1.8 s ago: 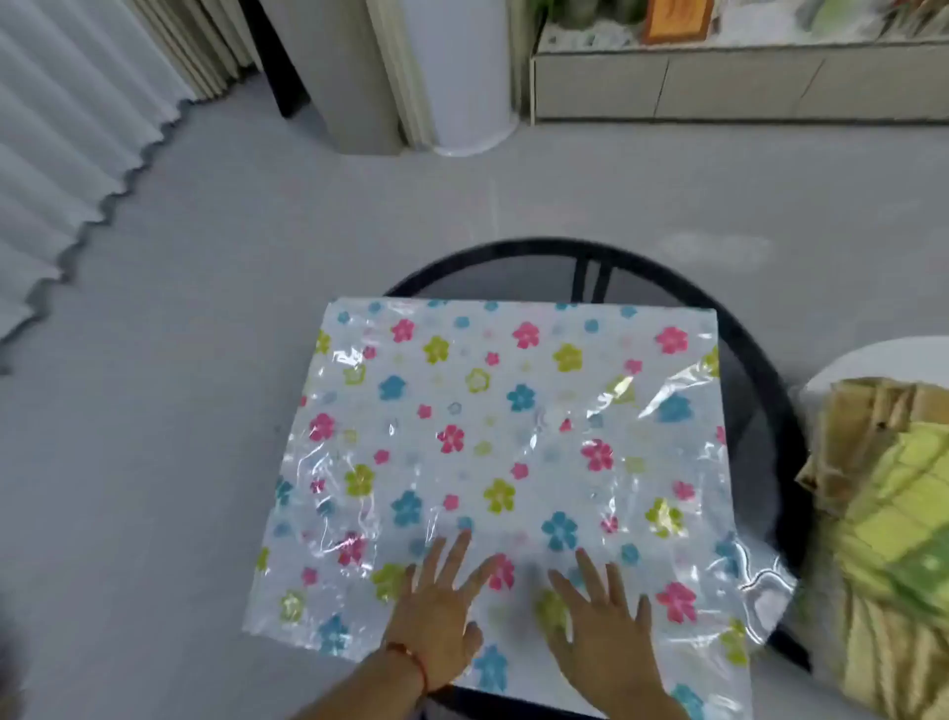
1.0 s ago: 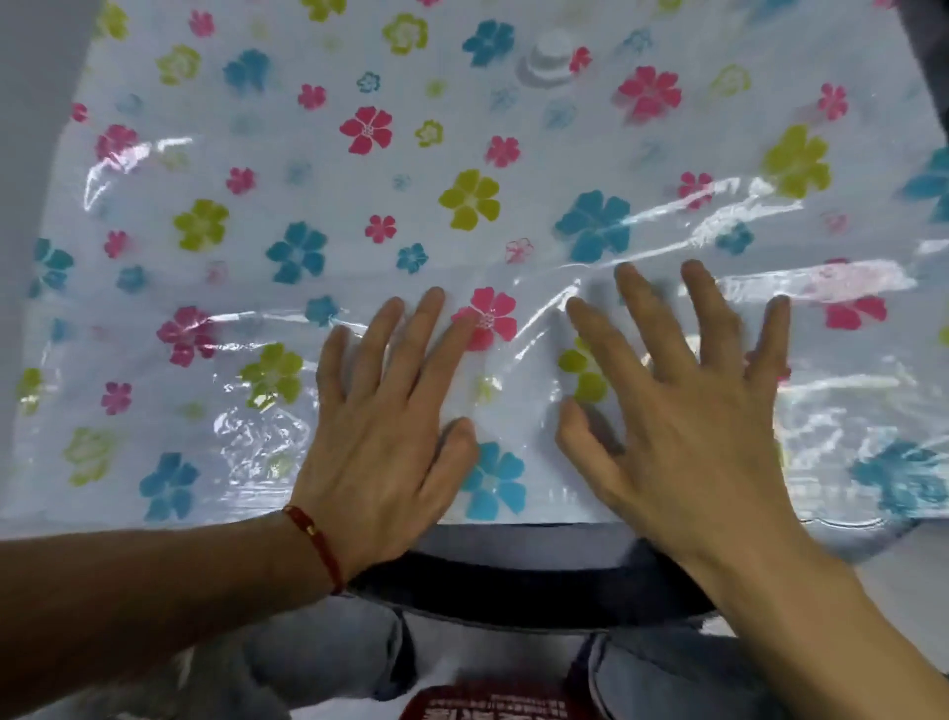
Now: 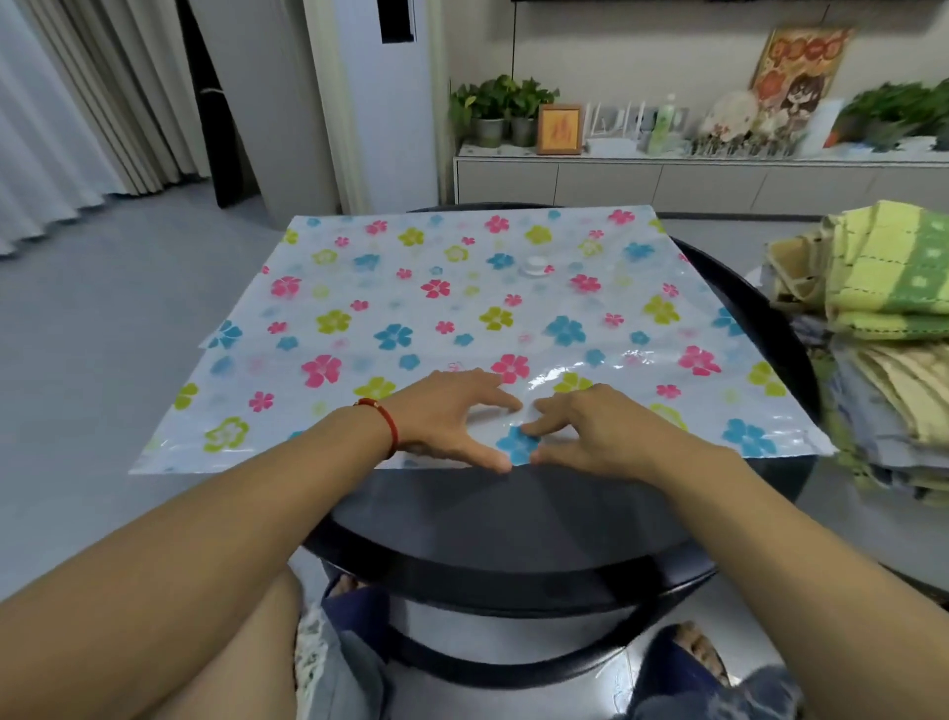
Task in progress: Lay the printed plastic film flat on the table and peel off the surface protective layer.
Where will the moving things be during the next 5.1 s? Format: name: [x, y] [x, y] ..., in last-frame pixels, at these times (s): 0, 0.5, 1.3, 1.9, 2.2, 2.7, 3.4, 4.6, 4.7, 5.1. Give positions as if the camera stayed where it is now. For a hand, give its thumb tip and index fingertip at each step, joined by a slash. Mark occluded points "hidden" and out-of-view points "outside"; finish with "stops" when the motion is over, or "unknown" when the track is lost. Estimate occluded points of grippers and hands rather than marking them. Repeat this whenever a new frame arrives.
flower-printed plastic bag: [474, 327] [475, 327] [471, 318] [474, 317] [467, 313] [469, 309] [468, 308] [460, 316] [452, 318] [445, 324]
left hand: [511, 462]/[519, 401] [517, 453]/[508, 443] [517, 393]/[510, 394] [520, 385]/[504, 402] [509, 351]/[511, 348] [499, 367]/[525, 363] [486, 355]/[518, 297] [549, 382]/[558, 335] [551, 375]/[542, 339] [564, 367]/[593, 314]
right hand: [529, 448]/[519, 423] [535, 445]/[525, 426] [526, 394]/[516, 416] [534, 408]/[536, 430] [541, 429]/[544, 454] [572, 408]/[540, 366] [558, 466]/[526, 424] [646, 410]/[590, 382] [669, 403]/[616, 371] [624, 439]/[606, 435]

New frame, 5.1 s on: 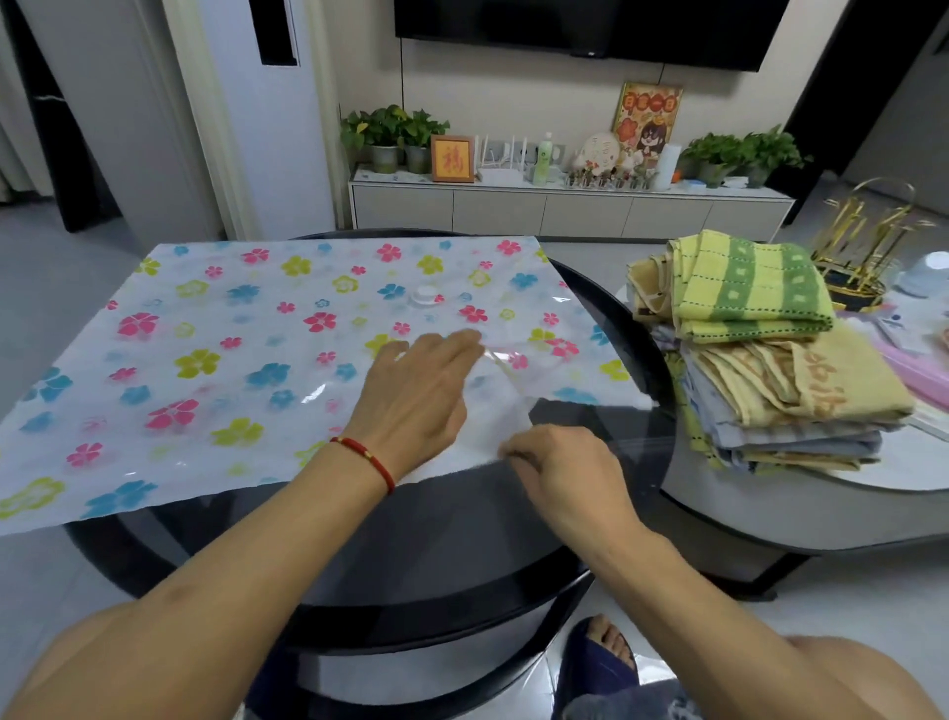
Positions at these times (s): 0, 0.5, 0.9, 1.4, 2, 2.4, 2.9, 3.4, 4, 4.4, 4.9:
flower-printed plastic bag: [338, 353] [340, 358] [337, 363] [350, 362] [344, 355] [348, 357] [342, 358] [350, 361] [365, 359] [361, 362] [391, 354]
left hand: [453, 389]/[476, 337] [455, 388]/[455, 333] [438, 395]/[447, 330] [357, 470]/[410, 425] [334, 424]/[352, 384] [313, 442]/[359, 375] [311, 444]/[358, 380] [257, 395]/[281, 375] [201, 394]/[241, 354] [205, 452]/[243, 429] [128, 336]/[176, 312]
right hand: [513, 452]/[497, 450] [551, 449]/[581, 378] [543, 447]/[527, 409] [470, 474]/[444, 473] [414, 504]/[414, 494] [369, 490]/[350, 482] [363, 481]/[337, 471] [375, 510]/[354, 507] [337, 505]/[287, 516] [269, 509]/[227, 476] [284, 560]/[257, 575]

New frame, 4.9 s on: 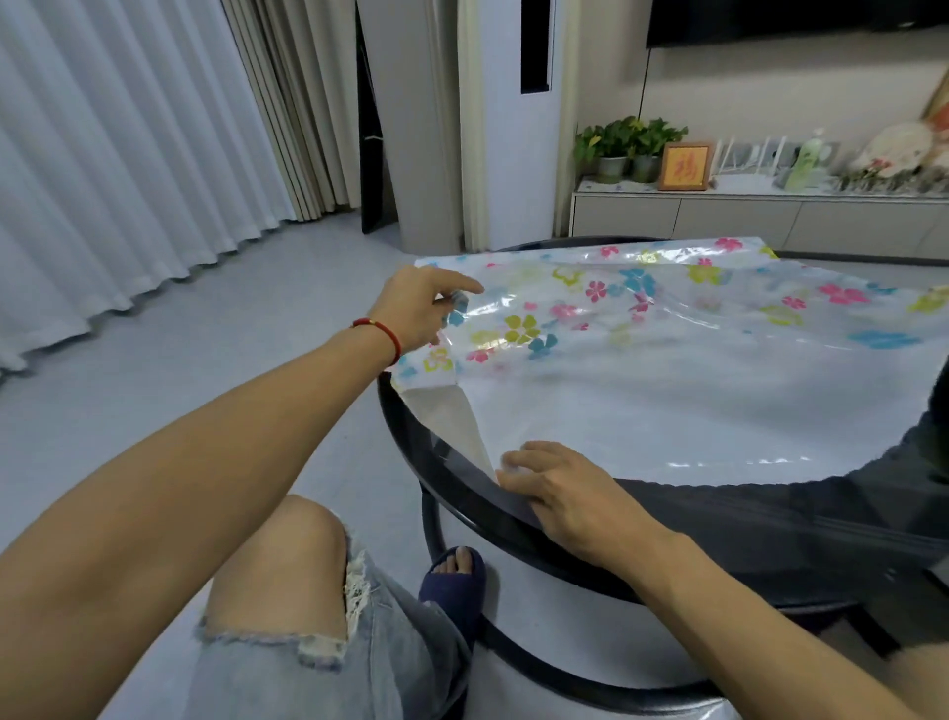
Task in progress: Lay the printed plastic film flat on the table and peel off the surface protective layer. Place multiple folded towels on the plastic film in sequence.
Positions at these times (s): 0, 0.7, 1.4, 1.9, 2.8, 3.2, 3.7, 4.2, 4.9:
flower-printed plastic bag: [638, 341] [629, 355] [621, 371] [589, 356] [616, 347] [610, 341] [596, 339] [612, 348] [594, 347]
green and yellow striped towel: outside outside outside outside outside [737, 330] [709, 339] [705, 305] [693, 289]
left hand: [446, 301]/[476, 288] [596, 340]/[645, 334] [632, 335]/[663, 273] [711, 356]/[714, 285] [711, 350]/[751, 255] [707, 315]/[740, 204] [701, 316]/[752, 201] [672, 330]/[738, 230] [697, 337]/[741, 238]
right hand: [531, 484]/[503, 493] [630, 446]/[657, 411] [699, 450]/[707, 421] outside outside [838, 323]/[806, 259] [708, 348]/[746, 334] [699, 338]/[681, 315] [792, 361]/[777, 343]

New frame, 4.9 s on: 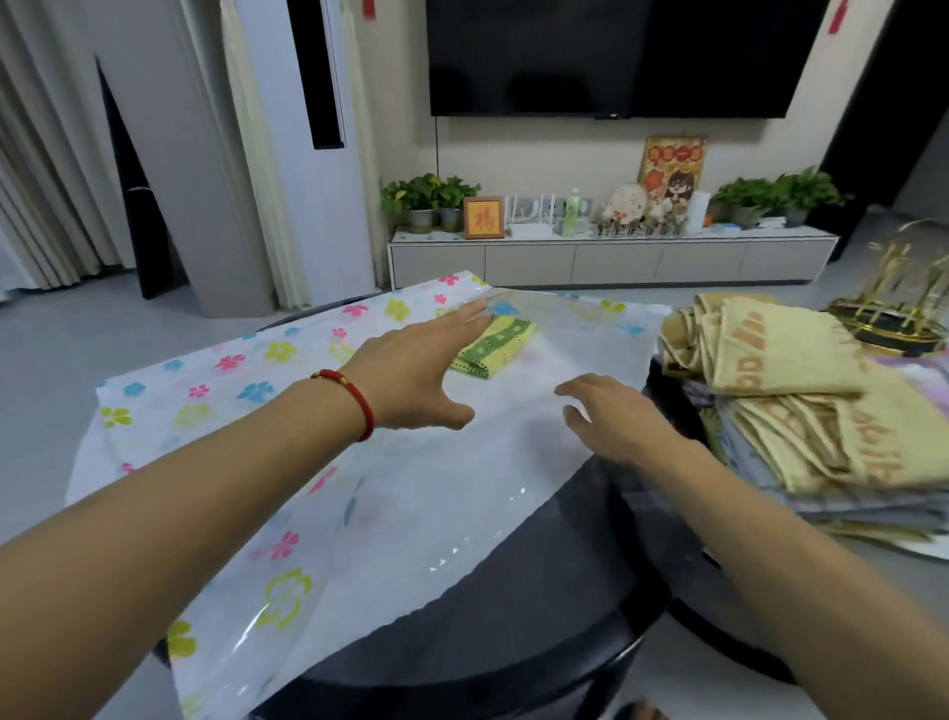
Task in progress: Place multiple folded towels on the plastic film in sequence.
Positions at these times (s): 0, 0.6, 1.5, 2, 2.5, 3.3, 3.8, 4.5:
flower-printed plastic bag: [371, 438] [382, 454] [356, 443] [371, 420] [368, 425] [361, 434] [403, 429] [382, 439]
yellow towel with orange lettering: [783, 347] [783, 347] [699, 442] [417, 410] [417, 387] [384, 385] stops
yellow towel with orange lettering: [845, 434] [845, 434] [845, 434] [845, 434] [845, 434] [845, 434] [850, 423] [838, 462]
left hand: [472, 409]/[494, 305] [482, 423]/[505, 331] [427, 414]/[431, 316] [422, 331]/[417, 254] [407, 373]/[432, 288] [457, 435]/[481, 363] [464, 441]/[488, 369] [421, 511]/[441, 462]
right hand: [570, 405]/[558, 387] [859, 390]/[869, 371] [706, 371]/[680, 368] [432, 439]/[431, 419] [410, 413]/[411, 405] [849, 424]/[834, 419] [886, 416]/[877, 395] [832, 419]/[798, 393]

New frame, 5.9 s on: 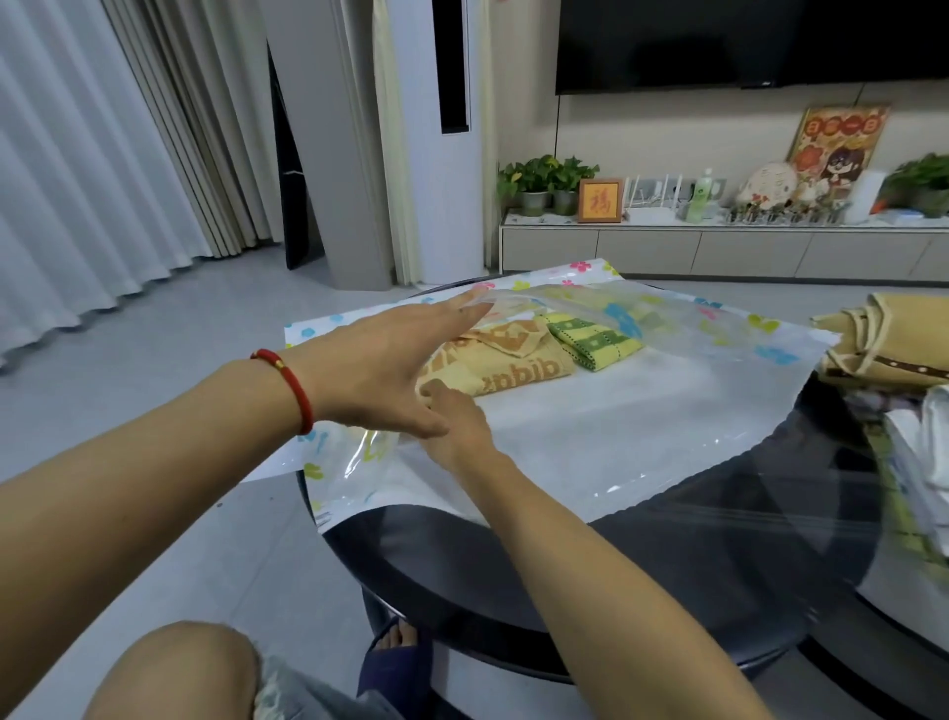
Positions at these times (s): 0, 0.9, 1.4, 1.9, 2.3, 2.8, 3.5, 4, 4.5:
flower-printed plastic bag: [526, 386] [505, 402] [542, 402] [524, 410] [533, 388] [543, 365] [538, 410] [505, 406] [515, 394]
yellow towel with orange lettering: [437, 379] [374, 373] stops
white towel with red and blue stripes: [927, 445] [927, 445] outside [832, 416] [582, 365] [617, 312] [606, 324] stops
light grey towel: outside outside outside outside outside outside outside outside [591, 443]
left hand: [451, 425]/[493, 294] [617, 445]/[656, 391] [636, 411]/[670, 340] [631, 357]/[676, 251] [651, 336]/[667, 220] [647, 344]/[670, 229] [675, 402]/[690, 309] [582, 427]/[597, 344] [576, 360]/[593, 262]
right hand: [415, 415]/[421, 394] outside outside [908, 385]/[856, 348] [629, 345]/[598, 300] [636, 344]/[626, 324] outside outside [621, 436]/[639, 427]

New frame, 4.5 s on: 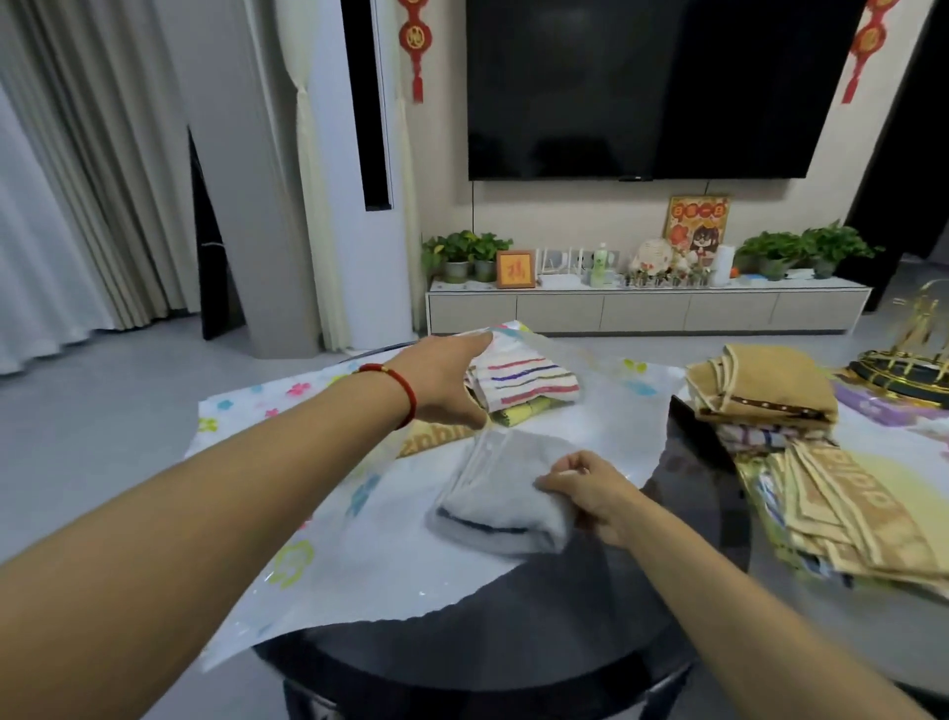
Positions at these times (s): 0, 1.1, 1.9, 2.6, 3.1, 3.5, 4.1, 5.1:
flower-printed plastic bag: [430, 453] [429, 460] [470, 458] [459, 458] [452, 438] [445, 425] [449, 433] [474, 448]
light grey towel: [507, 493] hidden [424, 394] stops
yellow towel with orange lettering: [860, 508] [860, 508] [862, 505] [482, 499] [355, 485] [320, 432] [337, 447] [382, 437]
left hand: [481, 417]/[491, 331] [505, 422]/[523, 349] [522, 456]/[534, 417] [374, 473]/[392, 380] [341, 488]/[365, 369] [346, 443]/[351, 326] [355, 459]/[362, 348] [580, 480]/[608, 438]
right hand: [531, 484]/[547, 474] [592, 463]/[581, 469] [874, 510]/[845, 478] [499, 459]/[484, 425] [389, 462]/[345, 439] [304, 455]/[307, 420] [365, 437]/[368, 416] [887, 519]/[913, 519]

